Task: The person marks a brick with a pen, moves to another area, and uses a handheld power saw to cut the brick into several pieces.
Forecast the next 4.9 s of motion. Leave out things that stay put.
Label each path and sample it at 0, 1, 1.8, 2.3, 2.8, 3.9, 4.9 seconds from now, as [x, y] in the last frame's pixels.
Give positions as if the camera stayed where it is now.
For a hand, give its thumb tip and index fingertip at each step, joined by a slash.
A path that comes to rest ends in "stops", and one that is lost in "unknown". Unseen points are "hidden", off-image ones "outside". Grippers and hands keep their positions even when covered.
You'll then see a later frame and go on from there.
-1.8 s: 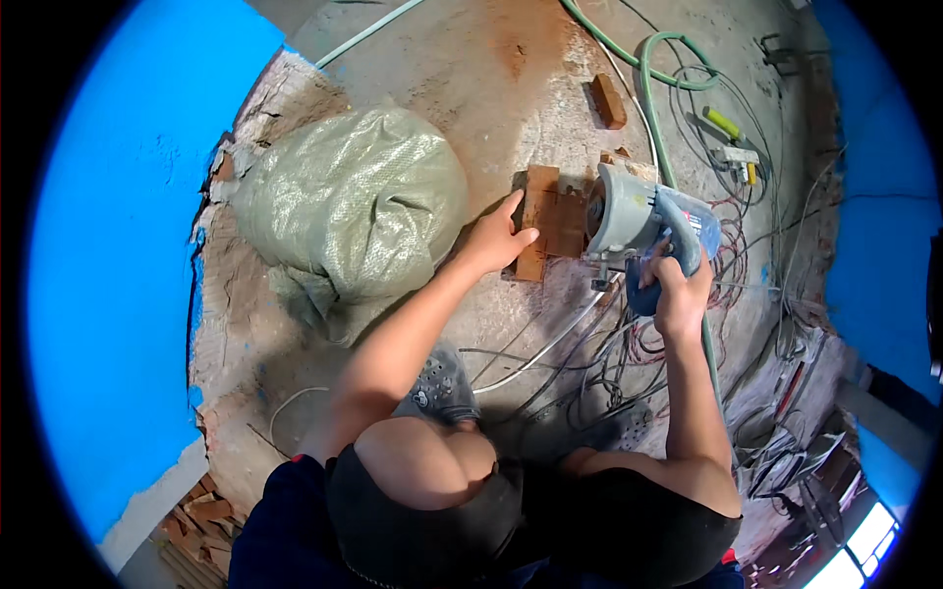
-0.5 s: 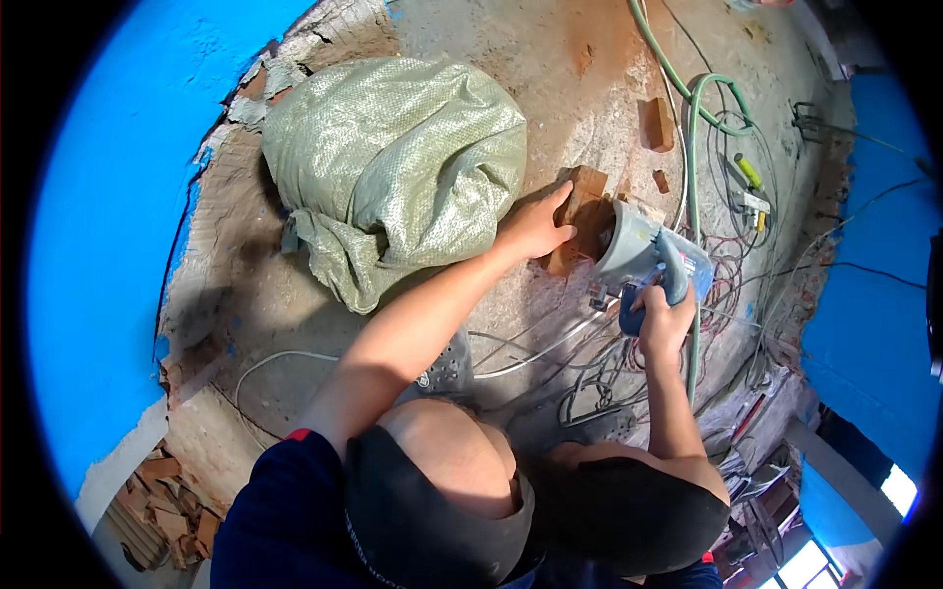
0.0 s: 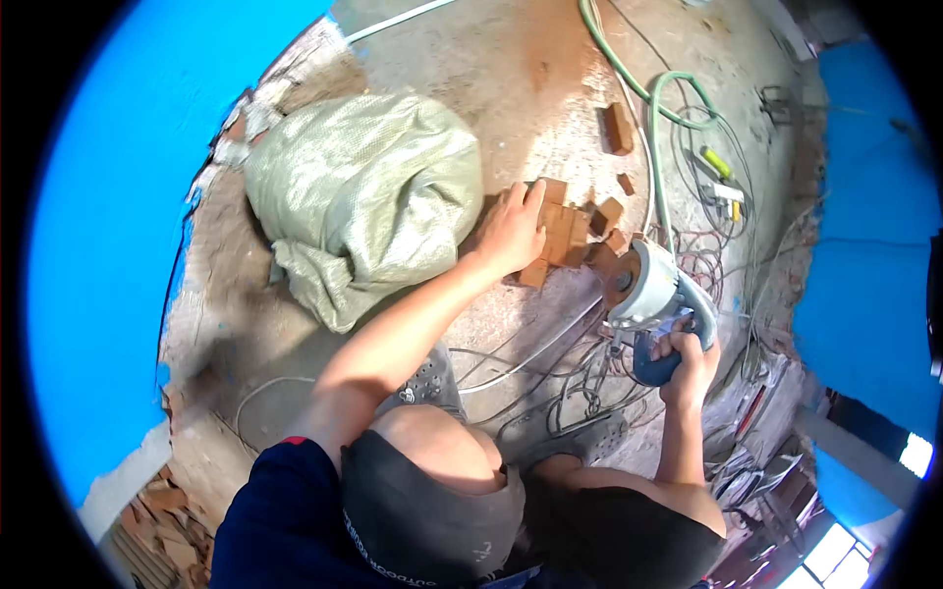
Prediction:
handheld power saw: [659, 302] [681, 349] [688, 360] [680, 352] [686, 360] [668, 351] [659, 334]
long red brick: [542, 233] [537, 232] [547, 237] [548, 237] [536, 234] [556, 258] [556, 258]
short red brick block: [569, 237] [569, 237] [569, 237] [569, 237] [569, 237] [506, 230] [530, 250]
narrow red brick strip: hidden hidden hidden hidden [512, 272] [512, 335] [512, 335]
left hand: [540, 232]/[538, 180] [529, 266]/[519, 188] [533, 254]/[541, 224] [537, 257]/[545, 221] [512, 277]/[520, 272] [523, 229]/[501, 212] [549, 249]/[520, 235]
right hand: [680, 335]/[682, 321] [713, 376]/[710, 364] [720, 384]/[716, 372] [713, 377]/[710, 367] [716, 383]/[714, 373] [693, 383]/[693, 360] [667, 367]/[667, 348]

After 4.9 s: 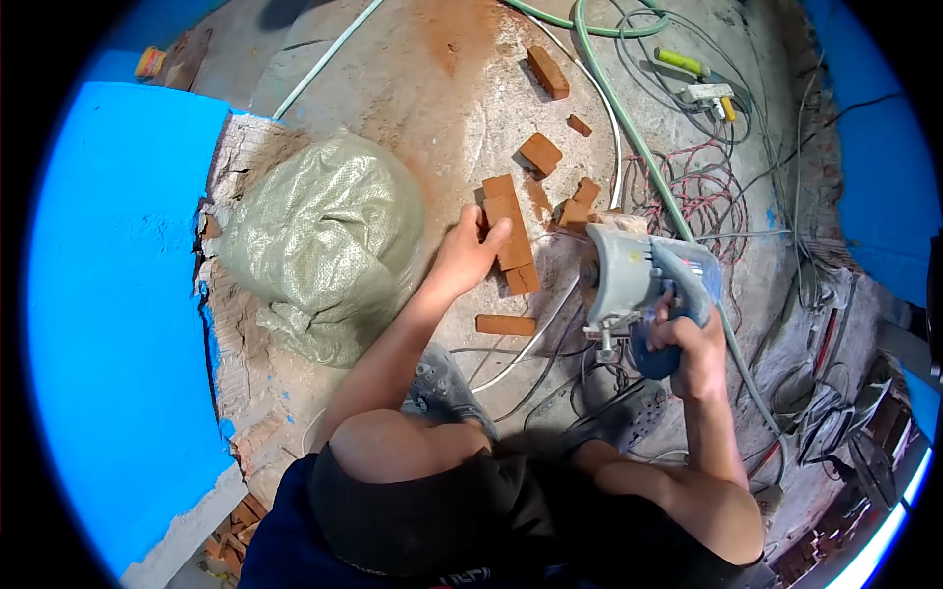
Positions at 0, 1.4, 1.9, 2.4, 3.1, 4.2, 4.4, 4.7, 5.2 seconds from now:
handheld power saw: [648, 287] [572, 211] [581, 254] [661, 274] [637, 283] [609, 268] [608, 272] [612, 272] [602, 277]
short red brick block: [505, 231] [516, 235] [516, 231] [512, 229] [482, 253] [524, 273] stops
left hand: [511, 226]/[484, 221] [512, 220]/[492, 211] [511, 220]/[488, 209] [519, 217]/[483, 211] [467, 241]/[483, 225] [499, 234]/[541, 244] [502, 233]/[538, 243] stops
right hand: [666, 327]/[665, 302] [594, 225]/[592, 215] [613, 272]/[609, 257] [689, 311]/[687, 287] [681, 320]/[674, 294] [665, 286]/[645, 275] [662, 295]/[639, 284] [666, 290]/[645, 275] [650, 292]/[639, 296]

